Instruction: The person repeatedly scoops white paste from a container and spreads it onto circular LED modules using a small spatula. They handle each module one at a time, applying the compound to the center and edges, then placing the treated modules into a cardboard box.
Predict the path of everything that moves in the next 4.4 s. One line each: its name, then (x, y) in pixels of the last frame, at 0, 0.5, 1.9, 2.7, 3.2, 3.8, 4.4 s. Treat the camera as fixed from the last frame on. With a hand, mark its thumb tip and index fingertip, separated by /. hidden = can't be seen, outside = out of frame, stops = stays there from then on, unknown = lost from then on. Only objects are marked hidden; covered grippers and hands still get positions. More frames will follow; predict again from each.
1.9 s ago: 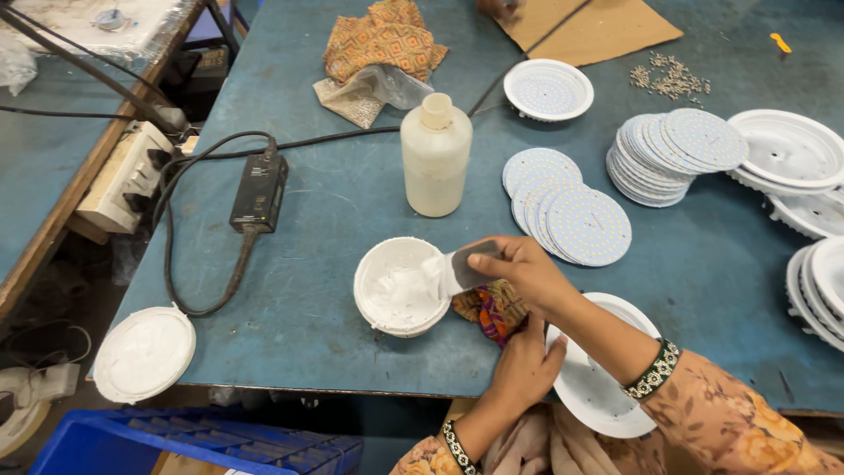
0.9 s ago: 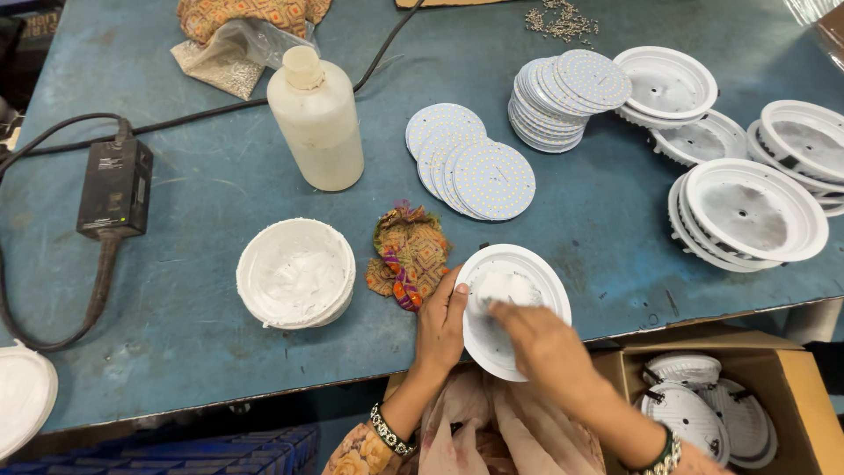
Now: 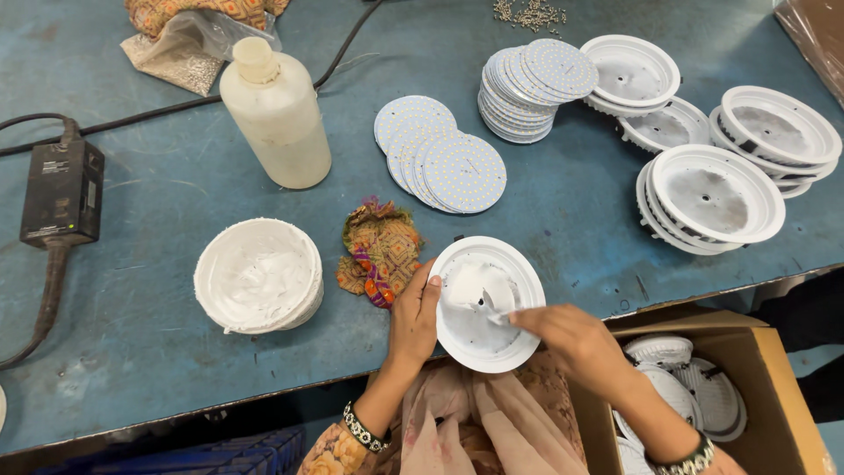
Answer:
small metal spatula: (502, 317) (453, 313) (490, 261) (470, 266) (485, 263) (488, 301) (479, 310)
round white lamp housing: (485, 303) (479, 306) (478, 286) (461, 281) (469, 279) stops
left hand: (435, 276)/(441, 260) (430, 275)/(437, 260) (430, 251)/(413, 240) (422, 262)/(411, 260) stops
right hand: (545, 338)/(514, 318) (485, 343)/(453, 318) (507, 275)/(491, 256) (496, 292)/(471, 265) (513, 291)/(490, 266) (512, 331)/(490, 300) (499, 346)/(483, 310)

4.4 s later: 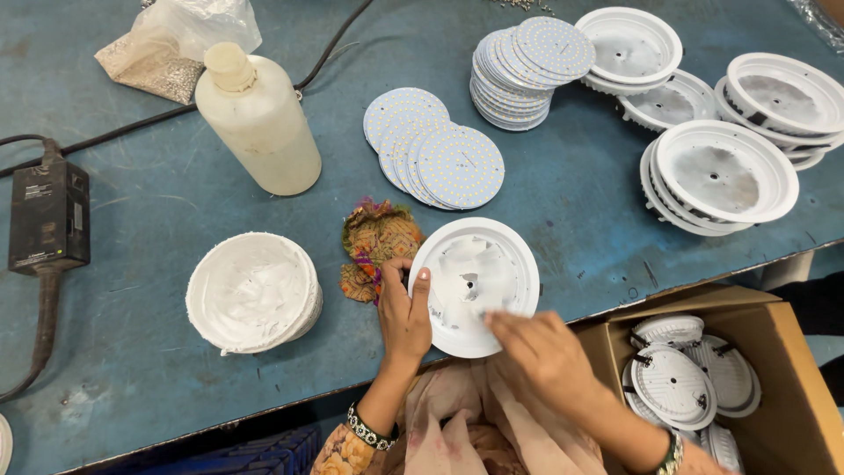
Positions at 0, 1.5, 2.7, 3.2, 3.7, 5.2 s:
small metal spatula: (487, 318) (486, 307) (571, 286) (537, 325) (514, 336) (503, 304)
round white lamp housing: (473, 286) (472, 284) (500, 281) stops
round LED board with metal back: (460, 166) (460, 166) (462, 132) (488, 311) (478, 298) (491, 332)
left hand: (421, 269)/(413, 268) (420, 267)/(411, 264) (498, 147)/(438, 62) (426, 305)/(481, 225) (418, 276)/(468, 230) (459, 345)/(475, 250)
right hand: (510, 353)/(491, 318) (520, 332)/(493, 305) (590, 288)/(578, 275) (577, 348)/(561, 324) (544, 362)/(533, 345) (546, 332)/(531, 307)

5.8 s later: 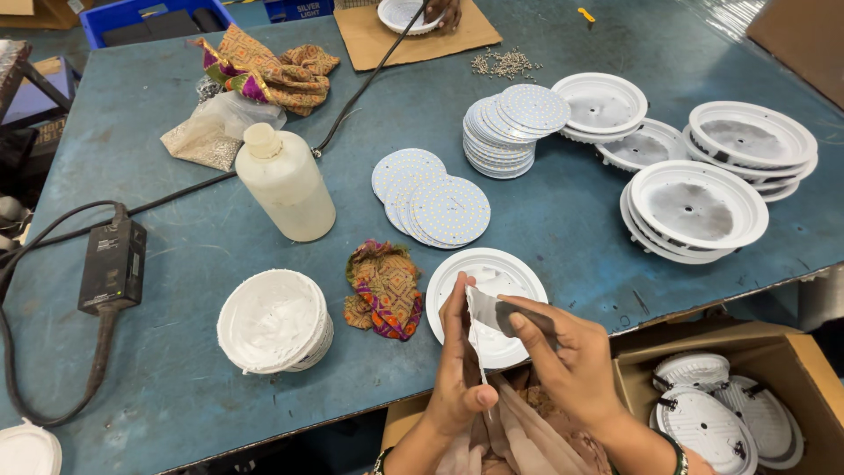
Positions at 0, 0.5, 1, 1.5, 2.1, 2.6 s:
small metal spatula: (506, 314) (463, 327) (449, 345) (457, 390) (486, 323) (471, 395)
round LED board with metal back: (476, 346) (462, 347) (451, 340) (443, 342) (451, 348) (443, 333)
left hand: (482, 394)/(459, 278) (445, 369)/(446, 275) (422, 349)/(438, 276) (397, 332)/(420, 277) (390, 338)/(465, 278) (397, 324)/(442, 273)
right hand: (516, 320)/(507, 298) (496, 354)/(477, 327) (489, 378)/(468, 349) (483, 432)/(476, 405) (519, 344)/(497, 321) (502, 411)/(492, 390)

